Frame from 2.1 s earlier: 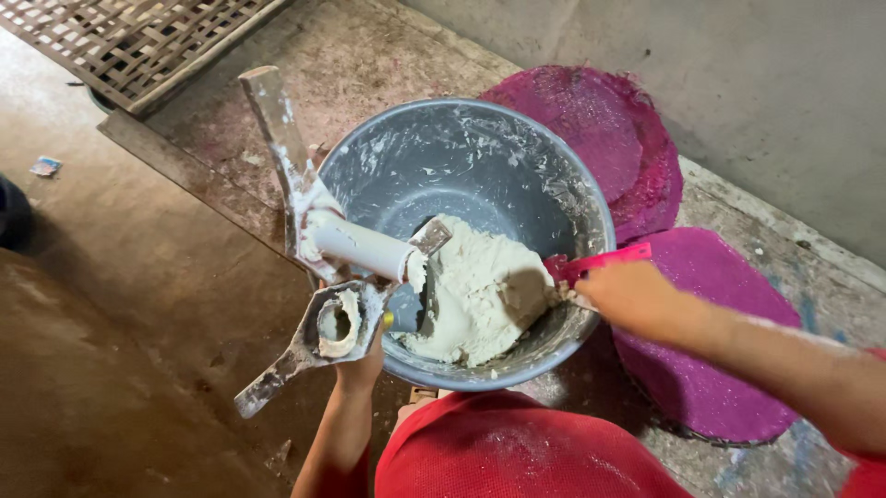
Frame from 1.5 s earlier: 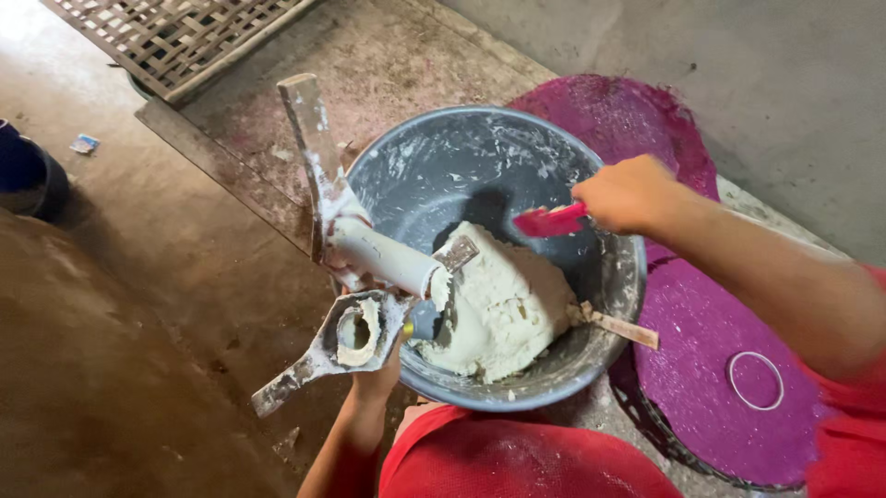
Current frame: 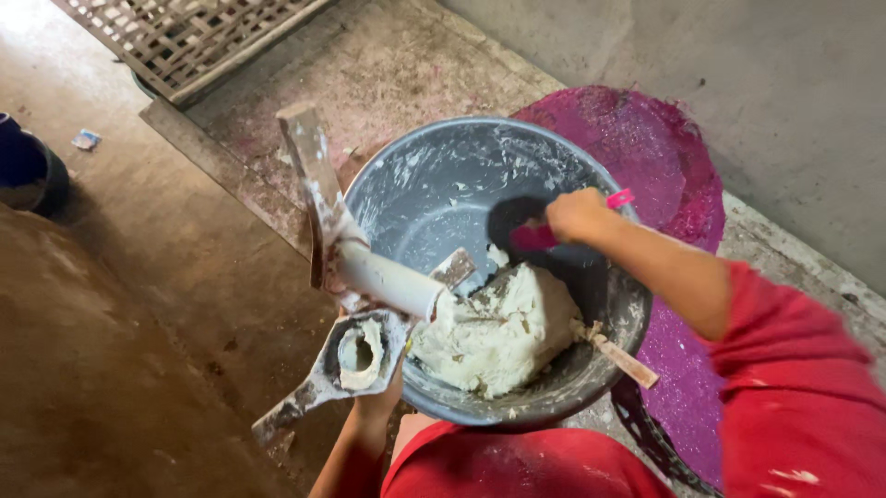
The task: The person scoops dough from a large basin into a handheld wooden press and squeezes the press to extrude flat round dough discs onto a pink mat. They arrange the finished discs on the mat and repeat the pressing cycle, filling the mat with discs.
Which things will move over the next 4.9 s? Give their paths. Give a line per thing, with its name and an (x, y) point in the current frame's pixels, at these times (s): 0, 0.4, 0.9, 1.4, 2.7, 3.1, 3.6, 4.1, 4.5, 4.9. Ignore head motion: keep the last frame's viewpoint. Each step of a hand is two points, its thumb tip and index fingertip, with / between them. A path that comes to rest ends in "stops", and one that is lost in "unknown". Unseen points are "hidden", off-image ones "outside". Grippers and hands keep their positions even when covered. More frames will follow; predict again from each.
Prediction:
wooden dough press: (360, 302) (364, 303) (369, 311) (399, 312) (422, 334) (434, 321) (444, 332) (527, 351) (548, 322) (551, 335)
pink plastic spatula: (561, 225) (522, 281) (611, 306) (704, 340) stops
flat wooden scooping stick: (616, 356) (616, 356) (616, 356) (616, 356) (696, 402) (561, 345) (598, 375) (637, 407) (651, 401) hidden
left hand: (404, 333)/(368, 303) (408, 333)/(369, 303) (412, 340)/(373, 310) (439, 339)/(401, 307) (461, 367)/(431, 336) (472, 343)/(450, 319) (476, 348)/(453, 324) (535, 370)/(528, 332) (565, 347)/(560, 320) (552, 352)/(543, 328)
right hand: (559, 233)/(554, 226) (510, 296)/(498, 299) (575, 287)/(582, 282) (477, 245)/(483, 235) (706, 371)/(707, 367) (571, 340)/(552, 324) (540, 387)/(535, 379) (675, 395)/(650, 385) (668, 379)/(659, 365) (620, 404)/(610, 395)

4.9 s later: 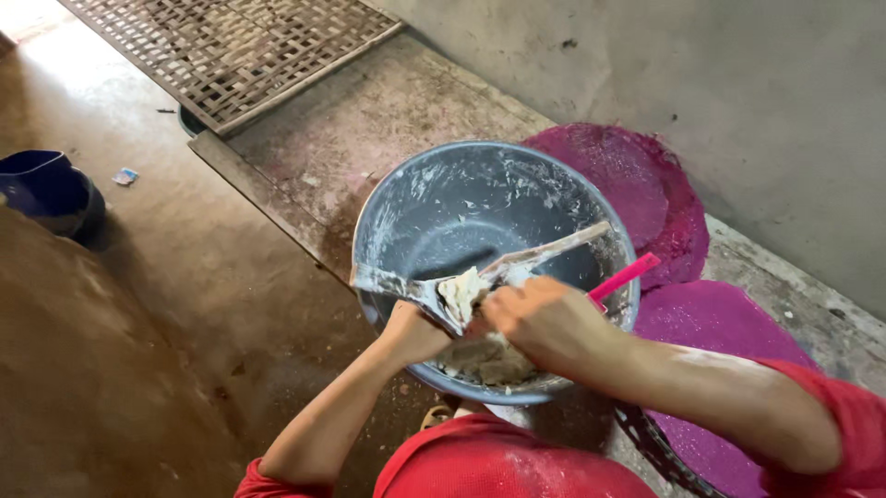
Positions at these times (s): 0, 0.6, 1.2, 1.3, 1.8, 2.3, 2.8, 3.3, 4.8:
wooden dough press: (468, 284) (475, 274) (476, 269) (467, 270) (433, 227) (378, 185) (637, 402) outside outside
flat wooden scooping stick: hidden hidden hidden hidden (484, 297) (461, 304) (440, 420) stops
left hand: (467, 297)/(462, 278) (490, 308)/(481, 266) (483, 298)/(481, 253) (473, 292)/(469, 252) (448, 251)/(434, 218) (399, 211)/(396, 200) (585, 437)/(593, 407) outside (667, 442)/(742, 474)
right hand: (505, 319)/(495, 309) (519, 306)/(507, 295) (520, 305)/(516, 295) (536, 305)/(531, 298) (512, 324)/(499, 294) (500, 336)/(484, 314) (767, 422)/(723, 318) outside outside

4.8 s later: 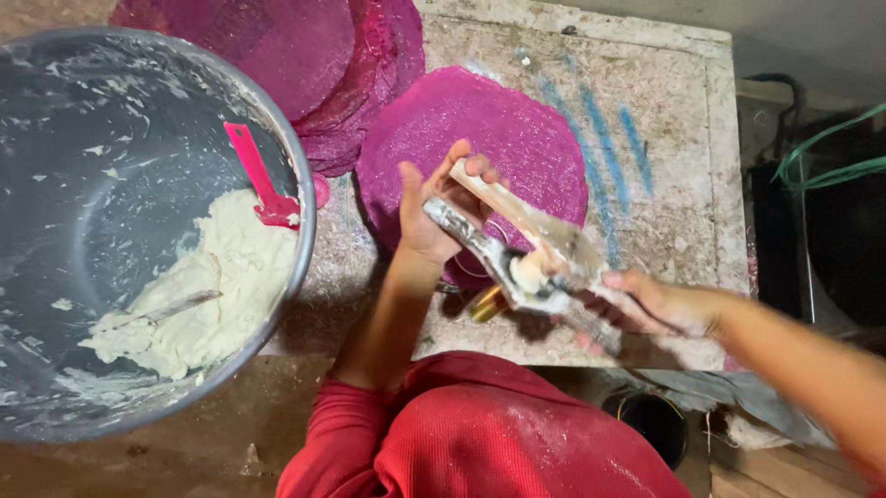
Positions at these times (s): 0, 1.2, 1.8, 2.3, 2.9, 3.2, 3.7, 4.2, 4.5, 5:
wooden dough press: (537, 263) (490, 224) (496, 224) (529, 210) (668, 252) (651, 245) (601, 231) (467, 222) (455, 233) (458, 212)
thin white ring: (478, 253) (478, 253) (478, 253) (478, 253) (437, 211) (455, 246) stops
round pink mesh mat: (472, 177) (472, 177) (472, 177) (472, 177) (472, 177) (479, 196) stops
left hand: (392, 165)/(464, 146) (383, 139)/(398, 153) (399, 139)/(412, 149) (460, 217)/(458, 185) (424, 220)/(380, 156) (426, 260)/(386, 212) (457, 269)/(447, 231) (339, 163)/(382, 181) (340, 172)/(373, 195) (340, 148)/(372, 170)
right hand: (600, 270)/(569, 314) (528, 243)/(538, 266) (537, 238)/(550, 274) (582, 266)/(547, 255) (694, 312)/(638, 270) (676, 305)/(614, 274) (633, 292)/(576, 284) (519, 227)/(534, 253) (497, 238)/(522, 265) (495, 222)/(509, 232)

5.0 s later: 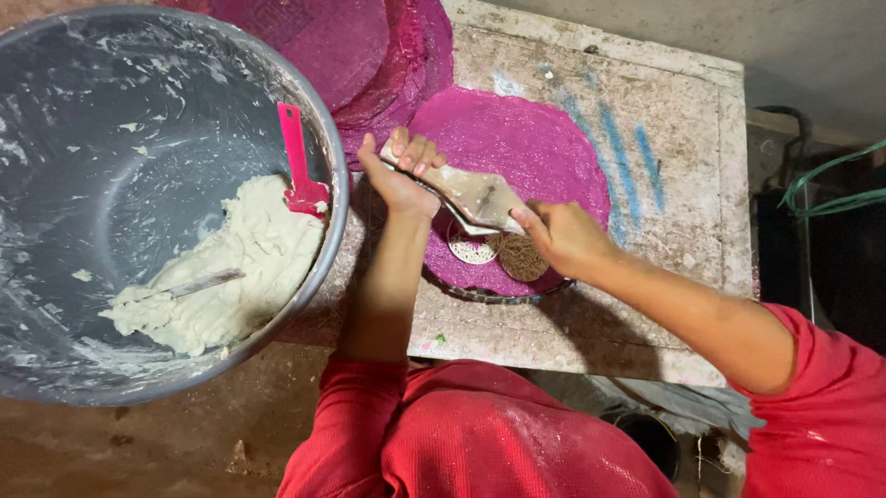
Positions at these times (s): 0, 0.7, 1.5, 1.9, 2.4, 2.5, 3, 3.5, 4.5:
wooden dough press: (478, 201) (489, 201) (559, 171) (631, 206) (470, 373) (437, 395) (227, 311) (37, 247) (53, 237)
flat wooden scooping stick: (191, 286) (191, 286) (191, 286) (191, 286) (191, 286) (191, 286) (191, 286) (143, 248) outside
thin white ring: (475, 238) (475, 238) (476, 238) (458, 211) (436, 176) stops
left hand: (363, 130)/(394, 153) (380, 137)/(410, 155) (470, 254)/(454, 197) (467, 245)/(432, 170) (449, 443)/(494, 367) (420, 435)/(449, 391) (181, 343)/(205, 316) (91, 283)/(83, 255) (116, 267)/(104, 244)
right hand: (515, 212)/(526, 226) (532, 205)/(542, 224) (602, 207)/(574, 232) (654, 261)/(607, 268) (542, 411)/(548, 337) (506, 403)/(490, 323) (343, 301)/(341, 277) (170, 251)/(172, 214) (89, 245)/(63, 238)

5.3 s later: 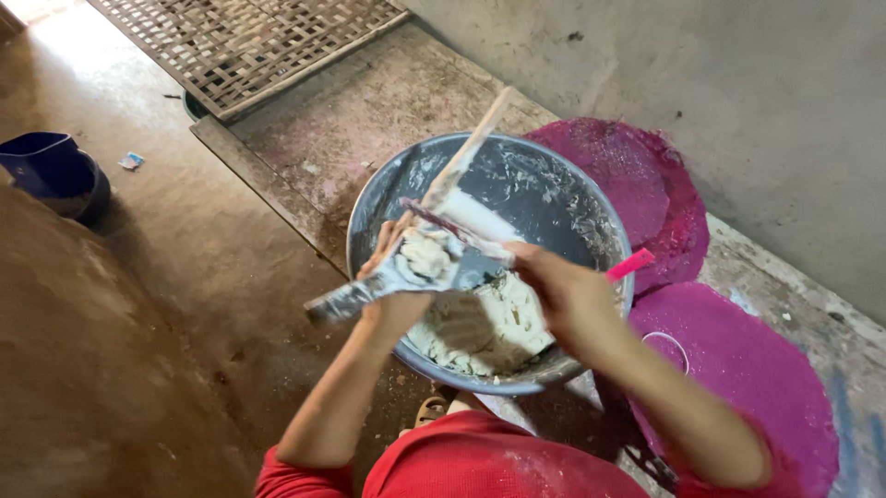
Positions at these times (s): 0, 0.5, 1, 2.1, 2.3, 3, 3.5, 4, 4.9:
wooden dough press: (429, 238) (443, 225) (474, 262) (423, 232) (428, 227) (554, 314) (701, 437) outside outside
flat wooden scooping stick: (464, 235) (491, 263) (496, 304) (457, 272) (489, 257) (456, 308) stops
round pink mesh mat: (727, 394) (727, 394) (727, 394) (727, 394) (727, 394) (727, 394) (727, 394) (727, 394) (712, 415)
left hand: (445, 261)/(421, 211) (451, 248)/(447, 211) (476, 285)/(471, 230) (437, 257)/(416, 202) (439, 247)/(413, 199) (520, 366)/(550, 334) (648, 442)/(646, 408) outside (646, 452)/(607, 377)
right hand: (528, 290)/(514, 260) (514, 298)/(509, 275) (510, 301)/(510, 292) (492, 303)/(474, 271) (512, 300)/(501, 268) (649, 298)/(636, 215) outside/(868, 474) outside/(822, 480) outside

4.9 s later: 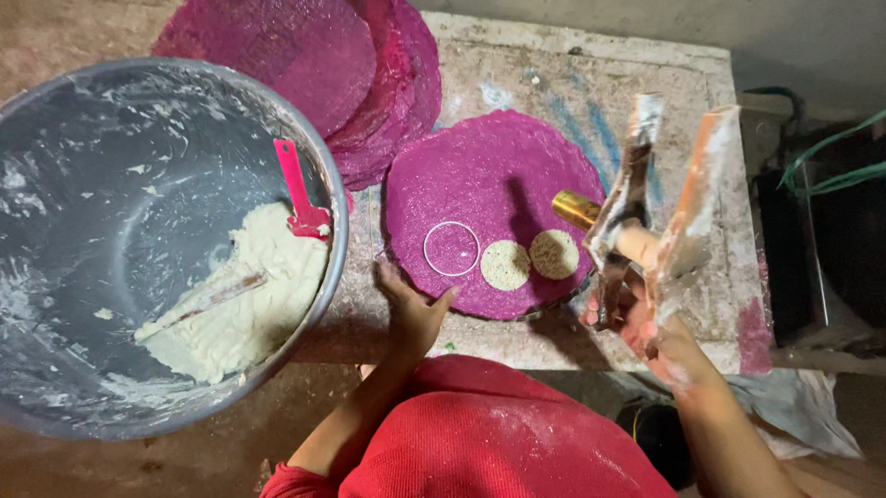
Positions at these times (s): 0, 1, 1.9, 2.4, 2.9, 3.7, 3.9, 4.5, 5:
wooden dough press: (640, 246) (507, 238) (526, 234) (479, 218) (483, 217) (473, 199) (475, 199) (572, 197) (598, 193)
thin white ring: (451, 248) (451, 248) (451, 248) (451, 248) (451, 248) (451, 248) (451, 248) (450, 239) (437, 190)
left hand: (456, 287)/(389, 248) (386, 166)/(418, 161) (381, 193)/(417, 163) (357, 158)/(376, 161) (386, 161)/(398, 168) (378, 140)/(393, 148) (374, 140)/(390, 146) (471, 276)/(435, 209) (457, 227)/(418, 161)
right hand: (649, 329)/(608, 260) (558, 248)/(544, 291) (594, 252)/(551, 275) (524, 224)/(540, 275) (522, 232)/(550, 268) (514, 216)/(527, 246) (511, 217)/(528, 248) (603, 252)/(558, 247) (629, 245)/(579, 231)

